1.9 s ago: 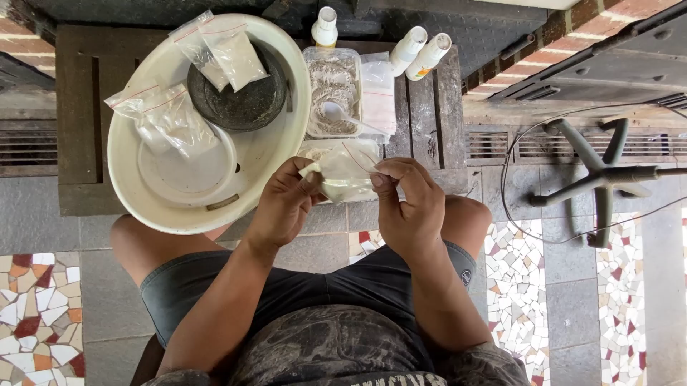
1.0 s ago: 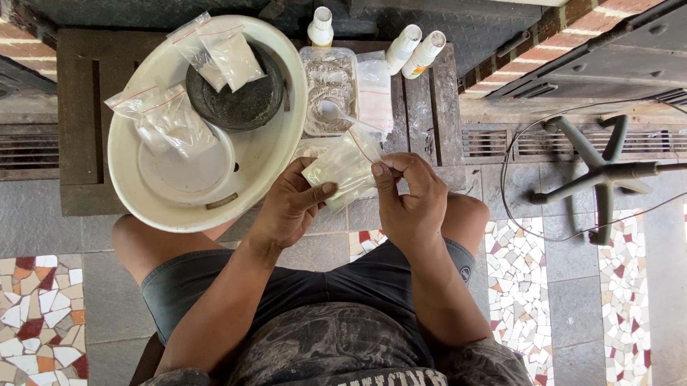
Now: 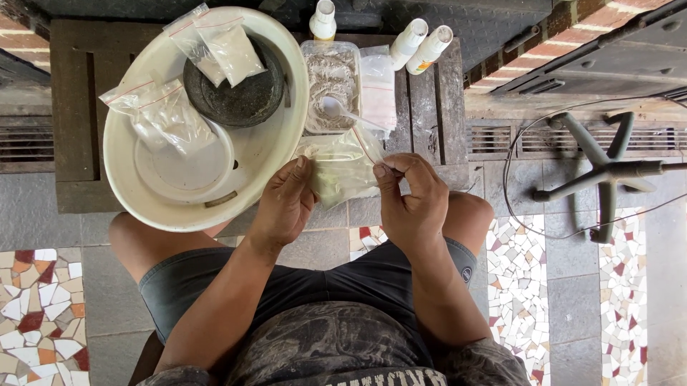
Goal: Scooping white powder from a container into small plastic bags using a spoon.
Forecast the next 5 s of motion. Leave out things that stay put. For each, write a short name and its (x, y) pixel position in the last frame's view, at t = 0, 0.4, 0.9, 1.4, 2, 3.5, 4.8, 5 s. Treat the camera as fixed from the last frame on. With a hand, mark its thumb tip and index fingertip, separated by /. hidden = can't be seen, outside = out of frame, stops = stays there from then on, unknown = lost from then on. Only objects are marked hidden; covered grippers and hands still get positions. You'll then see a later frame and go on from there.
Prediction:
small clear zip bag of powder: (343, 167) (342, 167) (341, 166) (334, 168) (333, 176) (291, 179) stops
left hand: (301, 161)/(322, 166) (312, 174)/(318, 168) (288, 149)/(324, 151) (364, 195)/(324, 137) (344, 189)/(337, 167) (315, 171)/(298, 160) stops
right hand: (381, 165)/(384, 164) (386, 162)/(390, 163) (381, 165)/(383, 163) (350, 177)/(352, 178) (328, 196)/(337, 197) (364, 161)/(360, 159) (373, 159)/(369, 155) (372, 158)/(367, 155)

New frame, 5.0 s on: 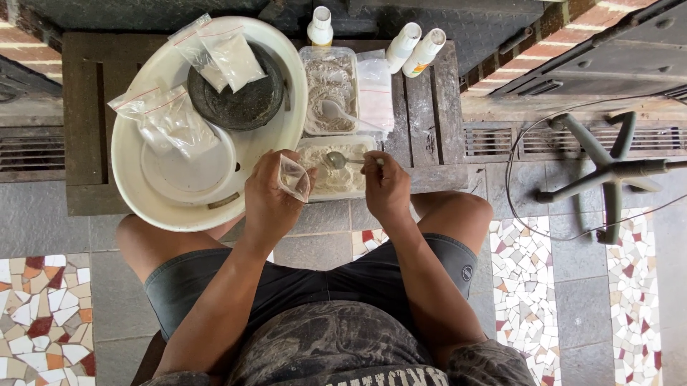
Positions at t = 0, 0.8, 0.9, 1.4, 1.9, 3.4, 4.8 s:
small clear zip bag of powder: (293, 178) (310, 174) (314, 173) (321, 178) (317, 177) (286, 201) (314, 214)
metal spoon: (356, 161) (395, 168) (389, 170) (361, 177) (390, 159) (363, 157) (387, 171)
left hand: (314, 172)/(297, 162) (322, 174)/(310, 165) (326, 175)/(313, 164) (336, 179)/(324, 165) (329, 176)/(317, 170) (314, 199)/(296, 184) (327, 214)/(316, 199)
right hand: (370, 159)/(365, 157) (442, 161)/(426, 163) (433, 162)/(419, 166) (381, 181)/(374, 178) (430, 162)/(413, 163) (383, 159)/(378, 157) (430, 155)/(413, 162)

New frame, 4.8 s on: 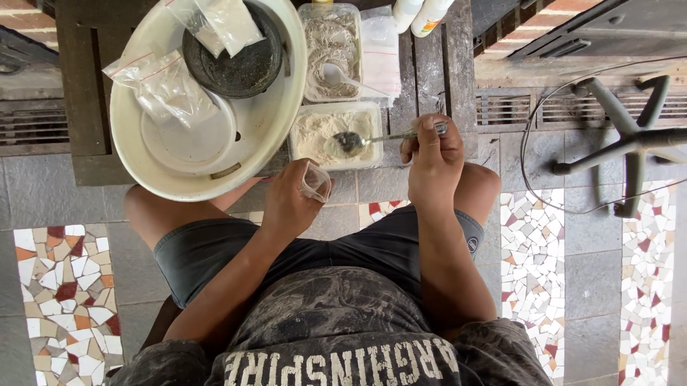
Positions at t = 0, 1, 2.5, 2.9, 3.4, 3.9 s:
small clear zip bag of powder: (315, 183) (309, 178) (322, 191) stops
metal spoon: (388, 137) (362, 136) (333, 138) (335, 148) (360, 144) (364, 126)
left hand: (327, 183)/(317, 168) (323, 180)/(311, 173) (333, 197)/(324, 183) (334, 193)/(324, 183) (332, 197)/(328, 176) (335, 196)/(329, 176)
right hand: (433, 120)/(415, 128) (396, 131)/(388, 137) (348, 136)/(342, 139) (352, 142)/(345, 147) (372, 135)/(365, 142) (381, 124)/(374, 126)

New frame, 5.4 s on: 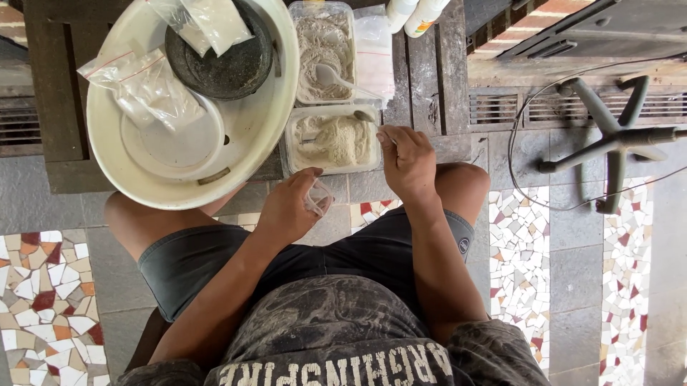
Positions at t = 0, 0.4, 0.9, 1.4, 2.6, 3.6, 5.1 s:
small clear zip bag of powder: (318, 198) (319, 198) (319, 198) (320, 199) (310, 193) (313, 173) (329, 168)
metal spoon: (375, 124) (370, 132) (372, 140) (373, 147) (383, 134) (382, 131) (400, 142)
left hand: (327, 201)/(322, 178) (326, 199)/(323, 174) (328, 200)/(324, 174) (327, 200)/(323, 175) (325, 195)/(317, 185) (325, 171)/(312, 168) (338, 175)/(330, 157)
right hand: (380, 132)/(381, 131) (373, 139)/(377, 139) (376, 138)/(378, 141) (380, 136)/(381, 139) (408, 121)/(398, 130) (408, 117)/(398, 125) (452, 118)/(431, 135)

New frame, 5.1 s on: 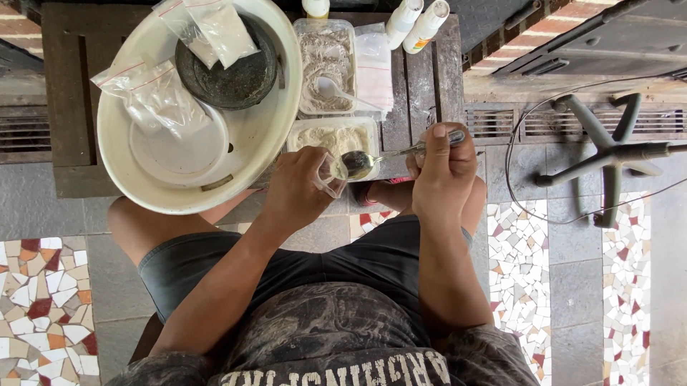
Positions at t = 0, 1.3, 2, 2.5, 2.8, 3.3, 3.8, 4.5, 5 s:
small clear zip bag of powder: (330, 176) (315, 184) (300, 178) (305, 188) (308, 189) (314, 175) (324, 164) (310, 162) (322, 156)
metal spoon: (398, 151) (402, 138) (366, 144) (373, 140) (371, 142) (404, 141) (375, 154) (370, 144) (369, 151)
left hand: (337, 183)/(331, 165) (330, 180)/(321, 166) (327, 183)/(311, 164) (328, 196)/(314, 172) (334, 197)/(319, 172) (335, 179)/(325, 163) (344, 175)/(329, 147) (333, 171)/(309, 150) (344, 165)/(322, 144)
right hand: (448, 128)/(428, 144) (449, 133)/(428, 135) (391, 136)/(381, 142) (393, 135)/(386, 136) (390, 136)/(383, 140) (447, 129)/(428, 133) (403, 149)/(393, 149) (390, 142)/(382, 144) (384, 144)/(389, 127)

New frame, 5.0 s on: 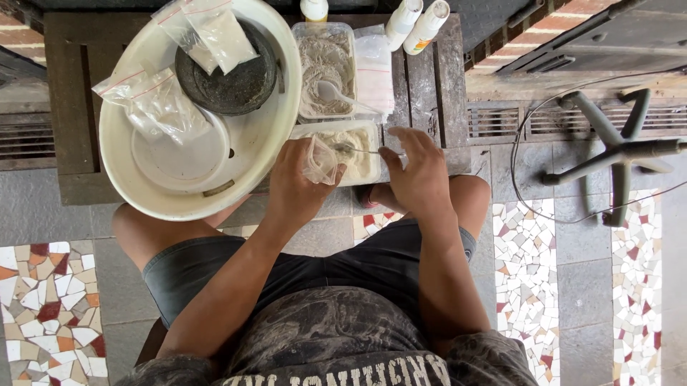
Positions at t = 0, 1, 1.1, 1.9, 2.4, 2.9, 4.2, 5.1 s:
small clear zip bag of powder: (321, 161) (339, 147) (332, 155) (321, 167) (325, 169) (324, 180) (281, 183) (263, 180)
metal spoon: (368, 151) (368, 151) (368, 151) (368, 151) (368, 151) (368, 151) (356, 148) (353, 150)
left hand: (344, 169)/(321, 149) (310, 171)/(331, 159) (306, 173)/(340, 155) (289, 153)/(309, 162) (293, 159)/(311, 158) (344, 199)/(324, 148) (307, 180)/(287, 169) (290, 174)/(271, 163)
right hand: (384, 148)/(389, 130) (367, 138)/(367, 144) (359, 146)/(362, 150) (330, 191)/(340, 184) (341, 190)/(340, 190) (322, 200)/(323, 207) (377, 144)/(376, 144) (355, 155)/(359, 154)

